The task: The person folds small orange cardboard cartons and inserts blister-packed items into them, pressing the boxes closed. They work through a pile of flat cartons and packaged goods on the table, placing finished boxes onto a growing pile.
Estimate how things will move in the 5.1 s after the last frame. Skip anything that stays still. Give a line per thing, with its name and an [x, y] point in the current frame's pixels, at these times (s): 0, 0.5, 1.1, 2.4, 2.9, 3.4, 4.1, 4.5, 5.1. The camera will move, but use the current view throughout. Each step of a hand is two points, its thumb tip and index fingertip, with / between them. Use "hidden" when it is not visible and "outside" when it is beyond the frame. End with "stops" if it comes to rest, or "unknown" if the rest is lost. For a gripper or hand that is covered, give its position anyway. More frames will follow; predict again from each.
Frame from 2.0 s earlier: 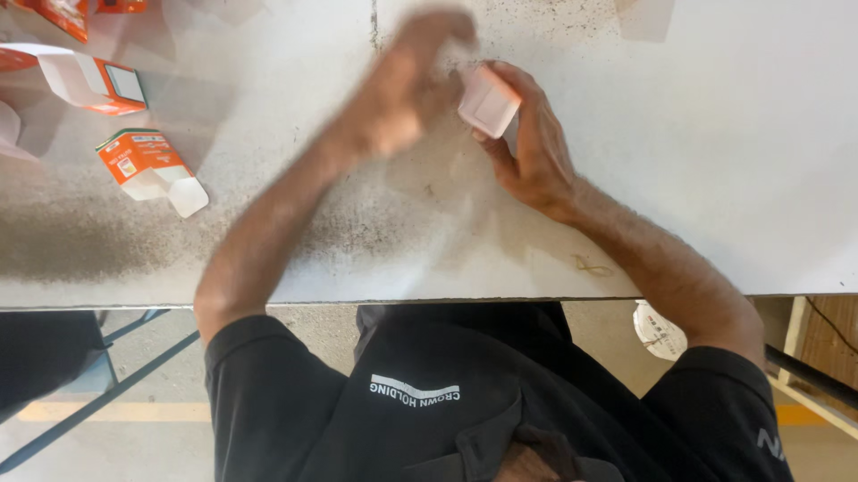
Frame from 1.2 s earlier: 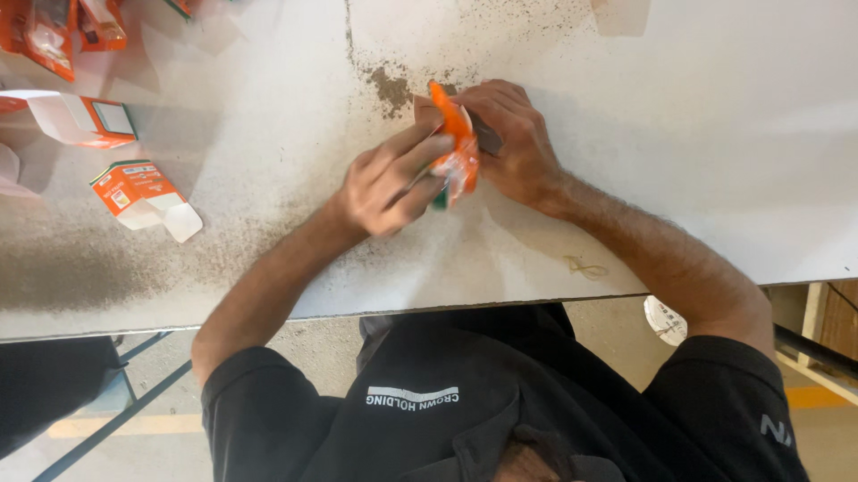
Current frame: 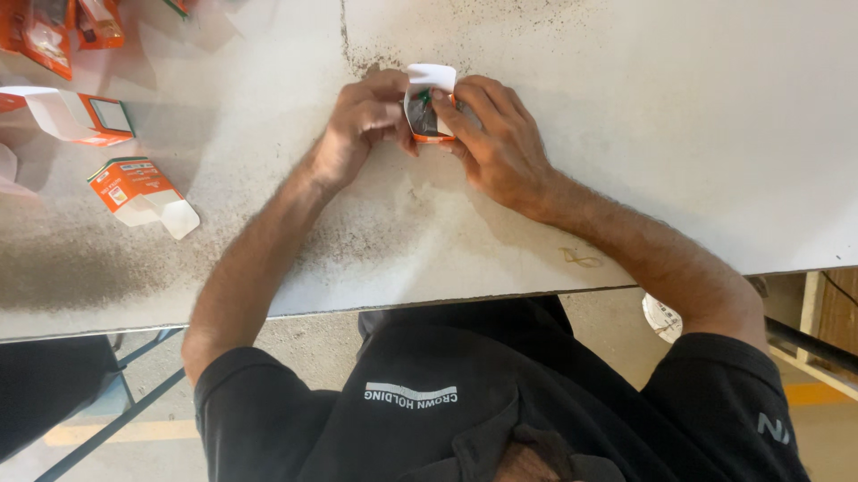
small orange carton: [430, 107] [434, 148] [440, 149] hidden hidden hidden hidden hidden hidden
small orange carton: hidden hidden hidden [456, 142] [452, 130] [442, 143] [442, 149] [447, 153] [537, 73]
left hand: [408, 122]/[423, 110] [432, 143]/[440, 132] [443, 162]/[432, 156] unknown
right hand: [443, 158]/[436, 112] [438, 173]/[451, 146] [438, 172]/[458, 142] [456, 168]/[457, 117] [453, 176]/[453, 128] [449, 183]/[461, 126] [449, 175]/[456, 156] [453, 171]/[470, 144] [489, 126]/[505, 84]

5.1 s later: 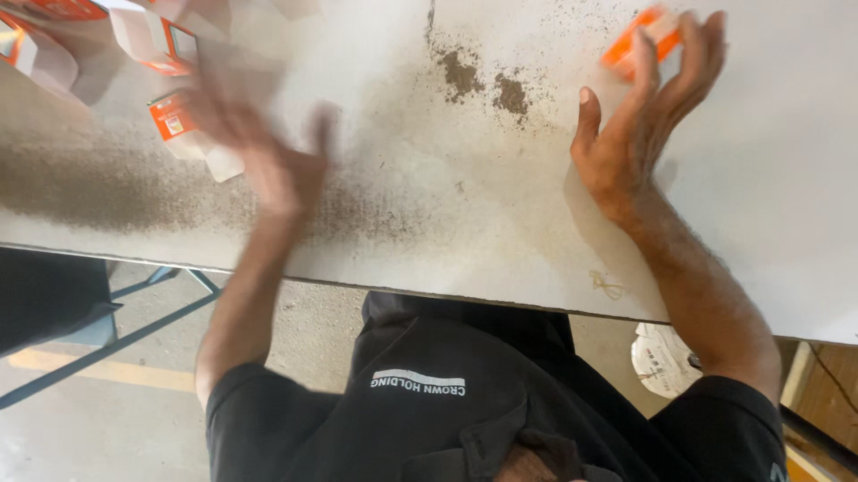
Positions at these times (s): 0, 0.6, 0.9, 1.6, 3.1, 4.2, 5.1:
small orange carton: [188, 130] [499, 120] [482, 129] [488, 123] [488, 126] hidden hidden
left hand: [333, 111]/[272, 75] [437, 94]/[476, 75] unknown
right hand: [566, 97]/[601, 47] [495, 155]/[524, 75] [489, 160]/[498, 109] [488, 165]/[504, 109] [489, 151]/[520, 123] [537, 101]/[599, 51] unknown

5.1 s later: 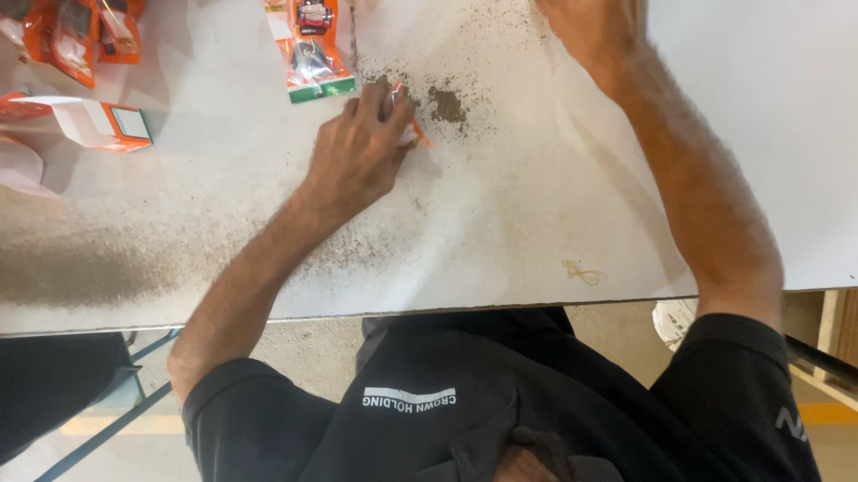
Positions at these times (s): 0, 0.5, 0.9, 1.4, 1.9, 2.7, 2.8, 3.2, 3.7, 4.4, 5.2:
small orange carton: hidden [455, 117] [469, 121] [464, 124] [456, 132] [450, 125] [455, 125] [451, 131] [448, 126] [443, 131] [453, 143]
orange and green plastic packet: [406, 118] [369, 151] [460, 138] [468, 141] [459, 140] [452, 134] [455, 132] [454, 136] [451, 134] [440, 132] hidden
left hand: [407, 144]/[407, 103] [378, 171]/[352, 162] [457, 170]/[449, 152] [463, 123]/[454, 103] [458, 116]/[444, 107] [450, 143]/[436, 108] [458, 153]/[441, 108] [452, 141]/[440, 114] [456, 149]/[431, 108] [444, 136]/[440, 98] [454, 161]/[452, 133]

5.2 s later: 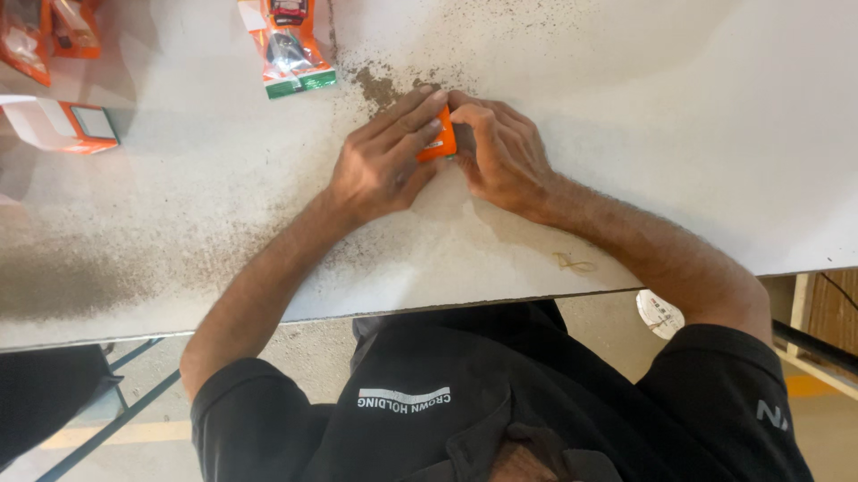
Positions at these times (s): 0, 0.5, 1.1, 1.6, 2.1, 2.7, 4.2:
small orange carton: [66, 125] [66, 125] [66, 125] [66, 125] [238, 104] [424, 115] [416, 120]
orange and green plastic packet: [292, 44] [292, 44] [292, 44] [292, 44] [292, 44] [352, 69] hidden
left hand: [439, 154]/[436, 125] [425, 136]/[418, 131] [437, 151]/[421, 144] [414, 169]/[407, 142] [277, 141]/[257, 123] [342, 69]/[338, 54] [398, 110]/[405, 106]
right hand: [450, 147]/[461, 116] [445, 151]/[452, 113] [435, 159]/[435, 105] [455, 135]/[454, 88] [425, 173]/[433, 85] [430, 150]/[439, 91] [430, 153]/[423, 113]

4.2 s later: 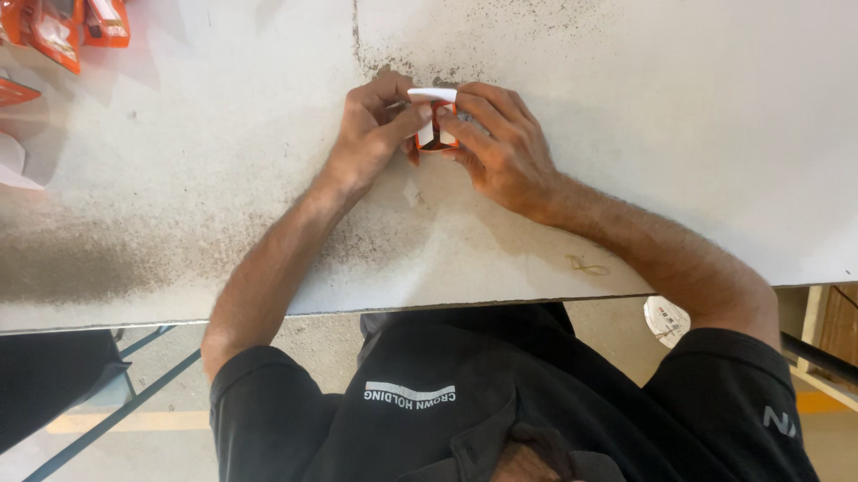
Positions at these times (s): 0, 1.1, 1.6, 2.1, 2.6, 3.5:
small orange carton: [434, 123] [455, 109] hidden hidden hidden hidden
small orange carton: hidden hidden hidden [459, 94] [452, 77] [439, 104]
orange and green plastic packet: hidden hidden hidden hidden [459, 121] [433, 106]
left hand: [415, 113]/[422, 109] [446, 145]/[452, 89] unknown
right hand: [445, 156]/[440, 116] [463, 119]/[466, 102] [464, 94]/[502, 31] [465, 123]/[466, 66] [453, 147]/[450, 99] [451, 143]/[449, 98]

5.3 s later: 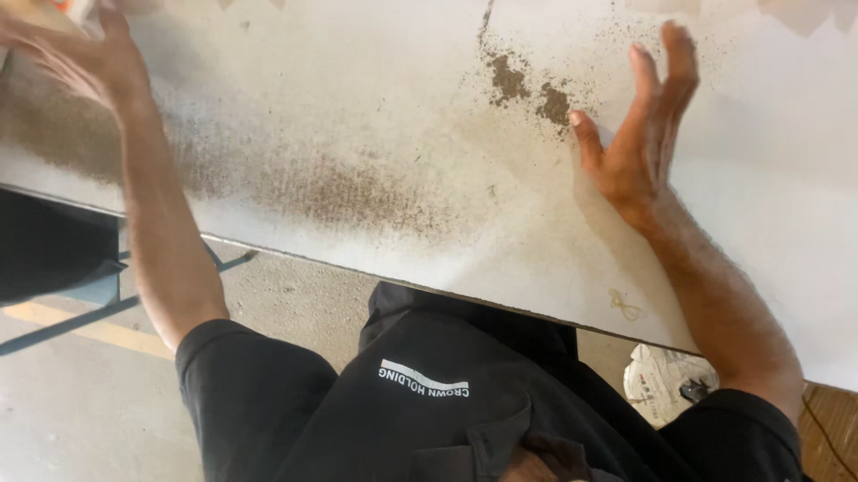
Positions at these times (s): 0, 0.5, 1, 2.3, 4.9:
small orange carton: hidden [550, 115] [541, 122] [528, 115] hidden
orange and green plastic packet: hidden hidden outside [523, 119] hidden
right hand: [576, 111]/[636, 52] [522, 147]/[547, 93] [518, 151]/[548, 99] [514, 158]/[549, 107] [539, 145]/[563, 74]

